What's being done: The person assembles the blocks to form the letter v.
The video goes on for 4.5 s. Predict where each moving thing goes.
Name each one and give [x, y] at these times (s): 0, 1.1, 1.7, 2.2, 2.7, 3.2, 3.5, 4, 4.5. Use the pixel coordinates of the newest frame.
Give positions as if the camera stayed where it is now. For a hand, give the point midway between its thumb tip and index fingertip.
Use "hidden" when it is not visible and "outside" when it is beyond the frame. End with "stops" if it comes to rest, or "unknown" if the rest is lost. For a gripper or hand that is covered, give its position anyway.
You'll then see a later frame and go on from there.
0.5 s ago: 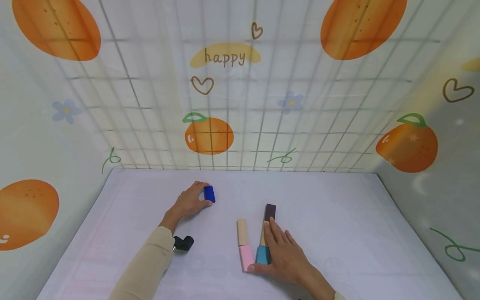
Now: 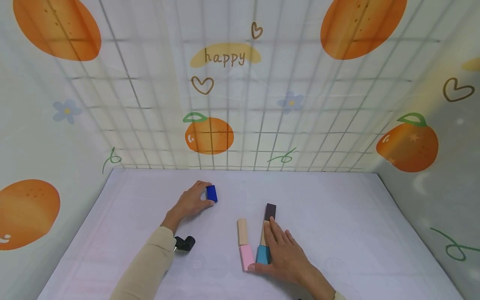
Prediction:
dark blue block: [211, 193] [225, 195] [233, 202] [238, 206] [240, 209] stops
left hand: [229, 191] [242, 194] [250, 199] [255, 203] [257, 205] stops

